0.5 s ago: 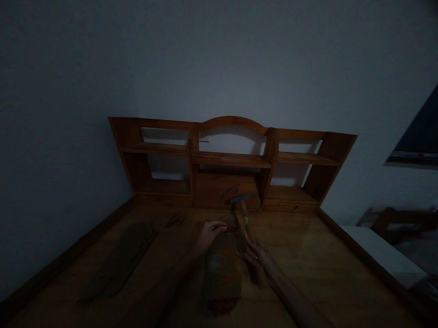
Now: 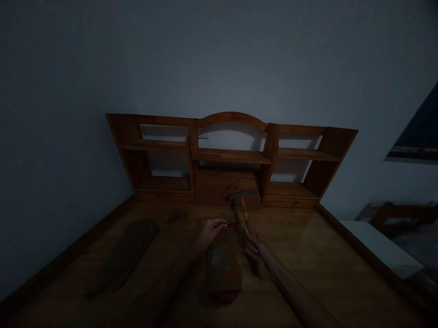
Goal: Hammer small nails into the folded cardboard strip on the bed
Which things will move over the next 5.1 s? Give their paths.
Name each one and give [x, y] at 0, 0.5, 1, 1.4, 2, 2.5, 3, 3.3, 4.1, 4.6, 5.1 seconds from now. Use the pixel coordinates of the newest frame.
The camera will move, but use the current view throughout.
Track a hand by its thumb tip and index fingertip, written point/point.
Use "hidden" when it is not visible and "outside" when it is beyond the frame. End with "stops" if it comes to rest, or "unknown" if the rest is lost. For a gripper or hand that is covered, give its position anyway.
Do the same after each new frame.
wooden-handled hammer: [247, 226] [247, 226] [247, 227] [246, 226] [247, 227] [247, 228] [263, 227] [263, 243] [250, 245] [248, 246] [255, 238]
right hand: [248, 230]/[247, 238] [247, 230]/[246, 238] [247, 230]/[248, 238] [248, 230]/[248, 240] [248, 230]/[247, 239] [247, 229]/[244, 235] [261, 233]/[259, 233] [268, 262]/[269, 252] [253, 261]/[253, 262] [252, 261]/[251, 257] [259, 257]/[259, 248]

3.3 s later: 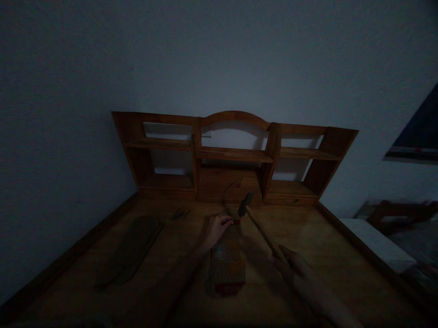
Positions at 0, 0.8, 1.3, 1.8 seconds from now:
wooden-handled hammer: [266, 238] [254, 240] [252, 240] [259, 233]
right hand: [272, 255]/[272, 246] [257, 255]/[256, 255] [256, 255]/[255, 251] [263, 250]/[262, 243]

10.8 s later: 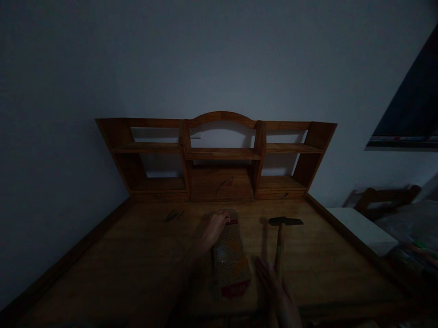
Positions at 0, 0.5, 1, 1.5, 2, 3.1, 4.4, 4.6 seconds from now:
wooden-handled hammer: hidden [276, 238] [246, 238] [246, 240] [246, 239] [245, 241] [262, 236] [261, 236]

